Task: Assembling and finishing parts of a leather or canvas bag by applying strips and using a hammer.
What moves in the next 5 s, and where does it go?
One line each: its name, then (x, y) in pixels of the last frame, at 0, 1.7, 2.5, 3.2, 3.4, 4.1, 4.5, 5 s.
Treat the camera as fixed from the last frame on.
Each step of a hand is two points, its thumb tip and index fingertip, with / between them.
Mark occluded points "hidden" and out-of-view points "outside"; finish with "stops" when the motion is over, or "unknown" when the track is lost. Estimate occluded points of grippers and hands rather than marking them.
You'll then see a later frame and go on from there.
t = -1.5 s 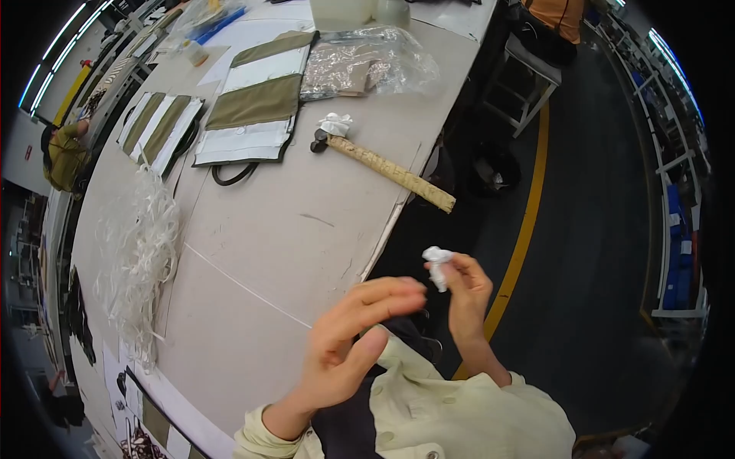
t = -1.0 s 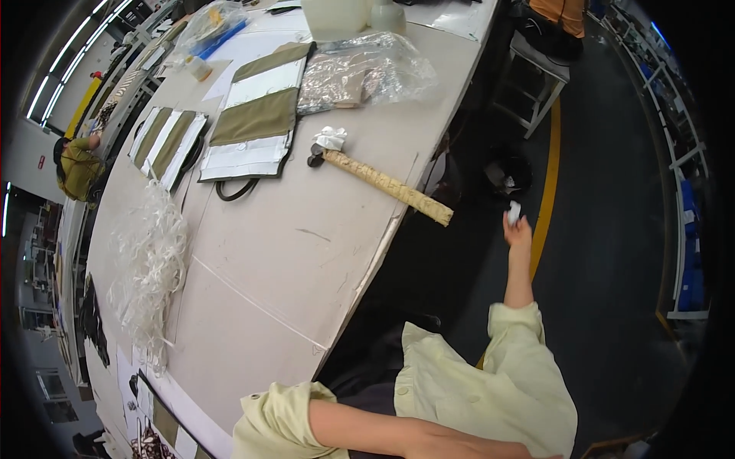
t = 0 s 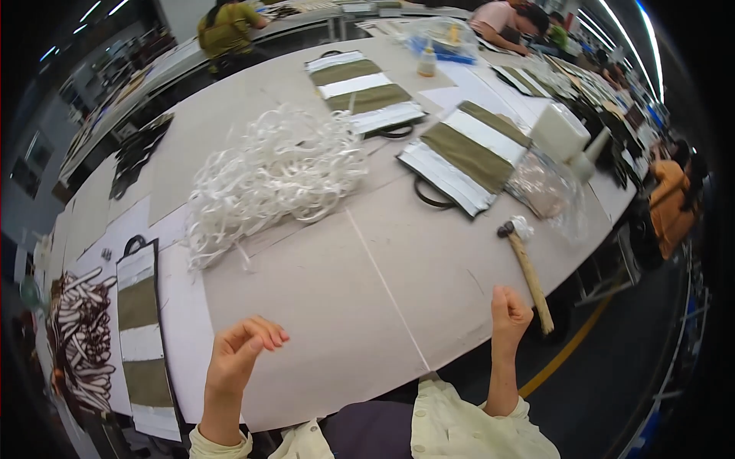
olive and white bag panel with black handles: (474, 145) (204, 129) (344, 326) stops
left hand: (260, 340)/(269, 357) (206, 314)/(252, 288) (189, 365)/(195, 357) (247, 262)/(240, 263) (191, 251)/(194, 250) (205, 218)/(195, 207) (207, 222)/(201, 218) (195, 220)/(199, 216)

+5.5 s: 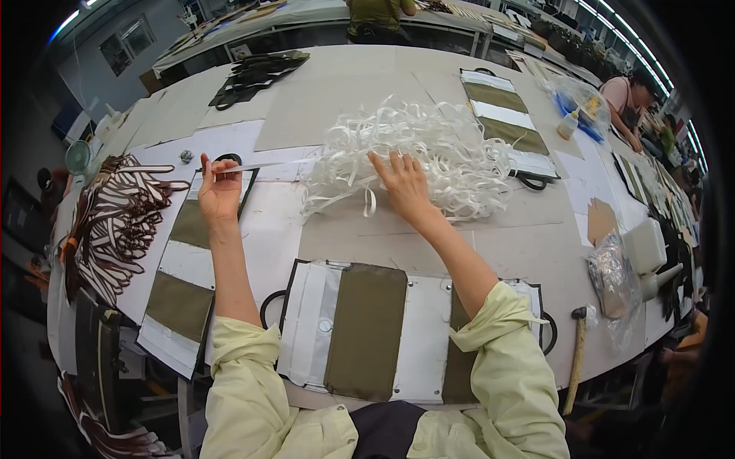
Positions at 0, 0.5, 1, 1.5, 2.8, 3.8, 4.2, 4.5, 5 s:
tangled pile of white strips: (408, 157) (408, 157) (408, 157) (408, 157) (408, 157) (417, 166) (416, 166) (408, 167) (440, 161)
left hand: (201, 164)/(197, 154) (159, 162)/(154, 154) (361, 218)/(347, 204) (335, 196)/(340, 198) (412, 188)/(411, 172) (457, 201)/(431, 165) (453, 198)/(425, 172) (450, 205)/(428, 175) (446, 198)/(429, 172)
right hand: (391, 181)/(370, 151) (397, 177)/(368, 159) (392, 180)/(377, 157) (382, 174)/(373, 145) (495, 183)/(497, 177) (526, 164)/(527, 180) (539, 168)/(542, 177) (496, 177)/(493, 169) (605, 187)/(596, 188)

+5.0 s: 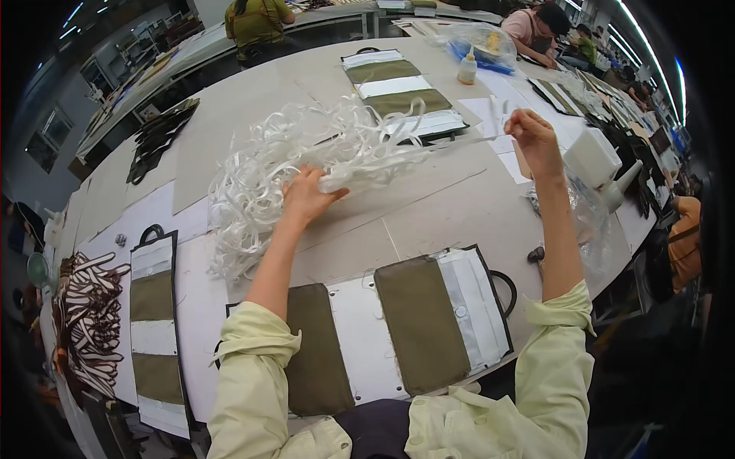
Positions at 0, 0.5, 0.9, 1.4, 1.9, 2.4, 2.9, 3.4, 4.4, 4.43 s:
tangled pile of white strips: (301, 170) (325, 165) (331, 182) (310, 180) (316, 180) (335, 162) (339, 174) (306, 168) (315, 166) (315, 166)
single white strip: hidden hidden hidden hidden hidden hidden (192, 220) (177, 325) (310, 335) (318, 336)
left hand: (345, 195)/(323, 176) (344, 203)/(330, 166) (409, 151)/(406, 147) (373, 134)/(375, 132) (374, 146)/(375, 144) (273, 128)/(274, 131) (152, 175)/(160, 169) (141, 279)/(155, 265) (229, 348)/(237, 338) (234, 352)/(242, 343)
right hand: (506, 115)/(497, 121) (526, 118)/(516, 116) (457, 83)/(437, 87) (372, 149)/(375, 146) (381, 152)/(387, 153) (446, 152)/(441, 158) (434, 149)/(449, 125) (319, 146)/(318, 135) (418, 304)/(416, 311) (423, 305)/(420, 312)

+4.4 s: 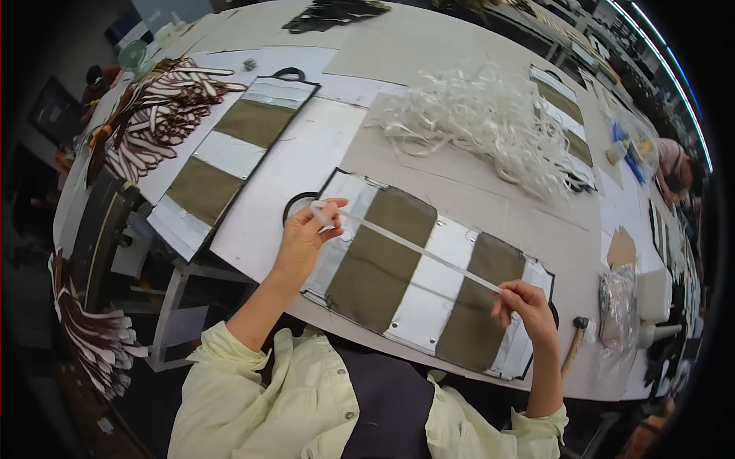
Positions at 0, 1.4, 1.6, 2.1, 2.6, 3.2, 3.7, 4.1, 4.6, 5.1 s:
single white strip: (416, 249) (452, 228) (458, 234) (453, 221) (460, 217) (449, 215) (449, 219) (444, 215) (452, 229) (453, 231)
left hand: (329, 208)/(340, 207) (340, 176)/(336, 179) (355, 182)/(350, 185) (360, 182)/(359, 186) (361, 231)/(364, 204) (361, 232)/(362, 201) (362, 231)/(361, 199) (357, 227)/(362, 194) (352, 218)/(363, 190) (349, 217)/(374, 194)
right hand: (504, 290)/(495, 294) (540, 270)/(539, 278) (549, 281)/(548, 288) (372, 187)/(377, 180) (370, 186)/(376, 194) (368, 190)/(376, 197) (366, 192)/(377, 195) (465, 224)/(469, 234) (492, 251)/(494, 259) (491, 252)/(493, 255)

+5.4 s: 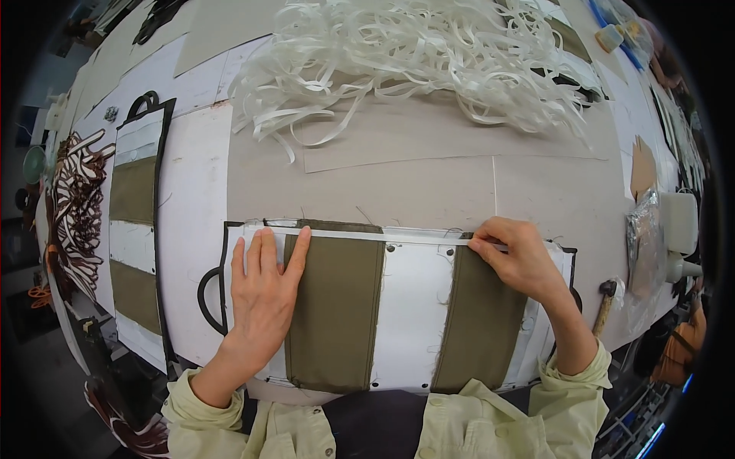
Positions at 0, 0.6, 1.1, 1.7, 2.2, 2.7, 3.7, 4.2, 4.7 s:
single white strip: (416, 239) (416, 241) (419, 240) (429, 236) (426, 238) (424, 239) (431, 240) stops
left hand: (268, 274)/(297, 229) (323, 276)/(356, 237) (358, 275)/(389, 233) (405, 275)/(433, 239) (397, 278)/(442, 240) (427, 274)/(470, 238) (502, 276)/(532, 247) stops
right hand: (477, 243)/(479, 244) (471, 248)/(476, 248) (470, 243)/(477, 247) (515, 257)/(522, 258) (542, 246)/(543, 246) (538, 244)/(541, 246) (546, 246)/(548, 247) (548, 250)/(554, 246) (546, 241)/(554, 240)

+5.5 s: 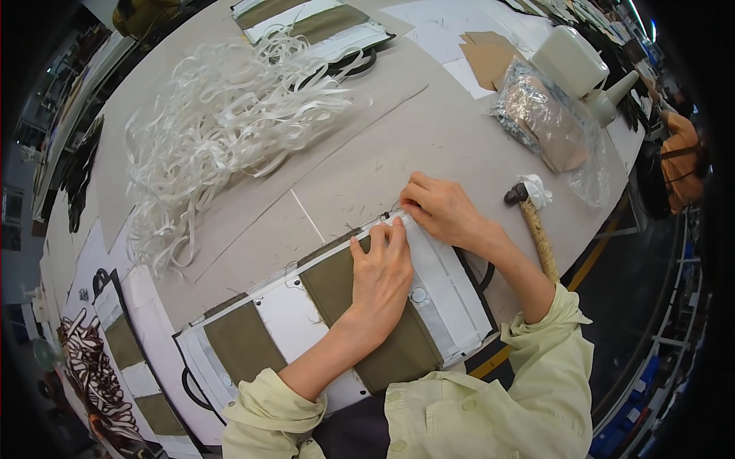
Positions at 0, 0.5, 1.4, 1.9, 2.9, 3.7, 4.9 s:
single white strip: (280, 280) (285, 277) (212, 311) (269, 291) (251, 301) (244, 304) (234, 308)
left hand: (394, 259)/(395, 223) (382, 255)/(384, 217) (199, 333)/(191, 317) (196, 327)/(191, 324) (199, 353)/(193, 339) (206, 356)/(192, 341) (198, 357)/(188, 340)
right hand: (409, 207)/(411, 202) (424, 235)/(406, 216) (223, 304)/(214, 296) (205, 317)/(203, 313) (211, 325)/(196, 327) (203, 329)/(199, 326) (209, 327)/(192, 327)

